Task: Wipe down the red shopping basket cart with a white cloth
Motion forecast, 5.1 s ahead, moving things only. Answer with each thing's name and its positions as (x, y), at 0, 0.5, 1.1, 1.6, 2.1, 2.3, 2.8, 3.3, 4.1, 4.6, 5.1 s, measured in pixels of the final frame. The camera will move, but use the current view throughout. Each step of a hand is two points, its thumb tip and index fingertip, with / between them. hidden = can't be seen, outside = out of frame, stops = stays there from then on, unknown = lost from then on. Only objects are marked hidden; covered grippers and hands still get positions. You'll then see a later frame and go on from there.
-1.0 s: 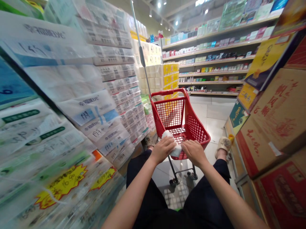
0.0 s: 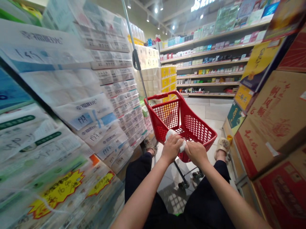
red shopping basket cart: (179, 126) (181, 125) (182, 127) (182, 126) (180, 128) (180, 128) (174, 134) (167, 133) (168, 132) (167, 131) (165, 131)
white cloth: (175, 139) (180, 139) (175, 133) (172, 129) (172, 133) (173, 133) (191, 151) (181, 144) (178, 143) (161, 137) (179, 140)
left hand: (180, 145)/(184, 140) (187, 145)/(190, 140) (179, 135)/(181, 132) (177, 131)/(178, 129) (178, 135)/(178, 132) (179, 136)/(179, 133) (202, 154)/(201, 151) (188, 146)/(189, 143) (187, 147)/(190, 140) (164, 140)/(172, 132) (188, 144)/(194, 135)
right hand: (185, 144)/(186, 148) (190, 144)/(192, 148) (196, 146)/(196, 150) (198, 144)/(200, 149) (199, 146)/(202, 151) (203, 148)/(205, 154) (212, 152)/(209, 155) (208, 145)/(207, 150) (195, 141)/(197, 148) (195, 139)/(198, 145) (195, 136)/(196, 142)

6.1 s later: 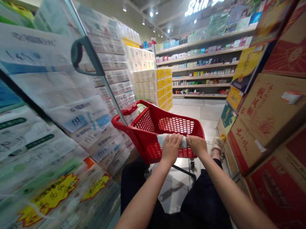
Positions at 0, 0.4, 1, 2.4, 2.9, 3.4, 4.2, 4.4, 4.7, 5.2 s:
white cloth: (171, 141) (149, 135) (171, 140) (175, 140) (182, 143) (167, 138) (174, 138) (172, 138) (188, 142) (189, 141)
left hand: (179, 144)/(183, 136) (154, 139)/(158, 132) (180, 143)/(182, 137) (184, 145)/(185, 134) (160, 138)/(157, 137) (161, 136)/(161, 136) (168, 139)/(166, 131) (166, 139)/(167, 131) (166, 141)/(165, 131) (172, 144)/(167, 131)
right hand: (187, 136)/(189, 142) (187, 136)/(188, 142) (187, 136)/(188, 142) (183, 139)/(182, 133) (187, 135)/(184, 135) (168, 136)/(171, 138) (177, 137)/(178, 135) (173, 138)/(174, 136) (191, 141)/(192, 139) (190, 141)/(192, 139)

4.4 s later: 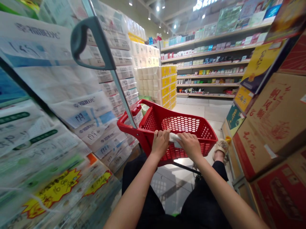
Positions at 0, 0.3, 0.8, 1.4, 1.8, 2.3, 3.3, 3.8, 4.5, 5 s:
white cloth: (176, 139) (192, 143) (194, 143) (177, 142) (179, 142) (163, 132) (162, 135) (158, 134) (160, 135) (165, 137)
left hand: (170, 140)/(171, 131) (170, 141)/(169, 131) (176, 145)/(172, 131) (175, 143)/(172, 135) (171, 139)/(173, 135) (163, 133)/(164, 122) (160, 139)/(162, 132) (150, 137)/(157, 130) (150, 138)/(157, 132) (160, 139)/(164, 133)
right hand: (177, 139)/(178, 136) (196, 143)/(197, 140) (195, 143)/(197, 140) (177, 137)/(175, 137) (186, 135)/(189, 141) (179, 136)/(185, 142) (177, 137)/(183, 143) (177, 137)/(183, 143) (175, 138)/(181, 144) (174, 138)/(180, 143)

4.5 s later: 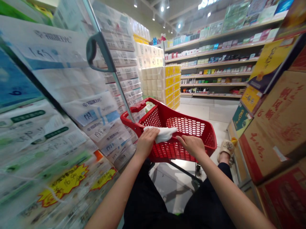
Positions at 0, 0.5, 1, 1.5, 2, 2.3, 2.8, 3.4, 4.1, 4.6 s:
white cloth: (163, 134) (168, 135) (177, 137) (171, 135) (144, 128) (146, 128) (165, 134) (149, 129) (177, 140) (173, 140)
left hand: (153, 137)/(160, 130) (163, 138)/(167, 132) (171, 144)/(173, 134) (182, 144)/(185, 133) (155, 135)/(159, 129) (157, 136)/(161, 130) (169, 140)/(174, 134) (159, 136)/(162, 130) (167, 137)/(169, 132) (167, 138)/(170, 129)
right hand: (178, 137)/(184, 143) (177, 137)/(183, 143) (180, 136)/(186, 142) (184, 136)/(185, 142) (184, 136)/(186, 142) (182, 136)/(185, 143) (183, 136)/(186, 142) (181, 136)/(184, 142) (185, 134)/(185, 127) (172, 138)/(174, 138)

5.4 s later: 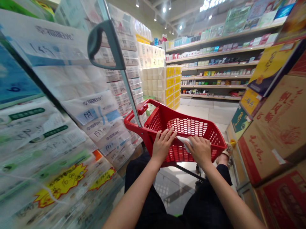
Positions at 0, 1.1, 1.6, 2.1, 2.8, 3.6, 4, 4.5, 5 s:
white cloth: (185, 142) (178, 144) (194, 147) (197, 146) (182, 146) (171, 137) (146, 129) (173, 138) (157, 135)
left hand: (171, 141)/(178, 132) (169, 139)/(173, 134) (168, 139)/(172, 136) (174, 141)/(174, 138) (176, 145)/(176, 138) (185, 143)/(189, 138) (154, 136)/(157, 129) (180, 147)/(184, 138) (159, 140)/(164, 133)
right hand: (187, 142)/(189, 141) (180, 141)/(183, 143) (196, 144)/(200, 148) (200, 141)/(204, 147) (186, 137)/(181, 135) (192, 140)/(193, 143) (189, 138)/(192, 145) stops

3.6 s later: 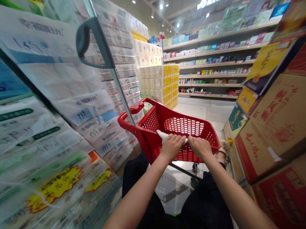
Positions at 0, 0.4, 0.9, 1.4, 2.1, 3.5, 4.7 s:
white cloth: (168, 137) (143, 129) (170, 138) (155, 134) (169, 138) (169, 139) (197, 142)
left hand: (182, 143)/(186, 137) (151, 136)/(154, 129) (178, 146)/(181, 137) (156, 140)/(161, 132) (175, 145)/(176, 138) (174, 142)/(176, 136) (157, 134)/(157, 129)
right hand: (189, 139)/(190, 142) (187, 137)/(189, 144) (184, 138)/(186, 143) (186, 138)/(188, 144) (184, 139)/(186, 143) (185, 137)/(186, 143) (199, 139)/(203, 142)

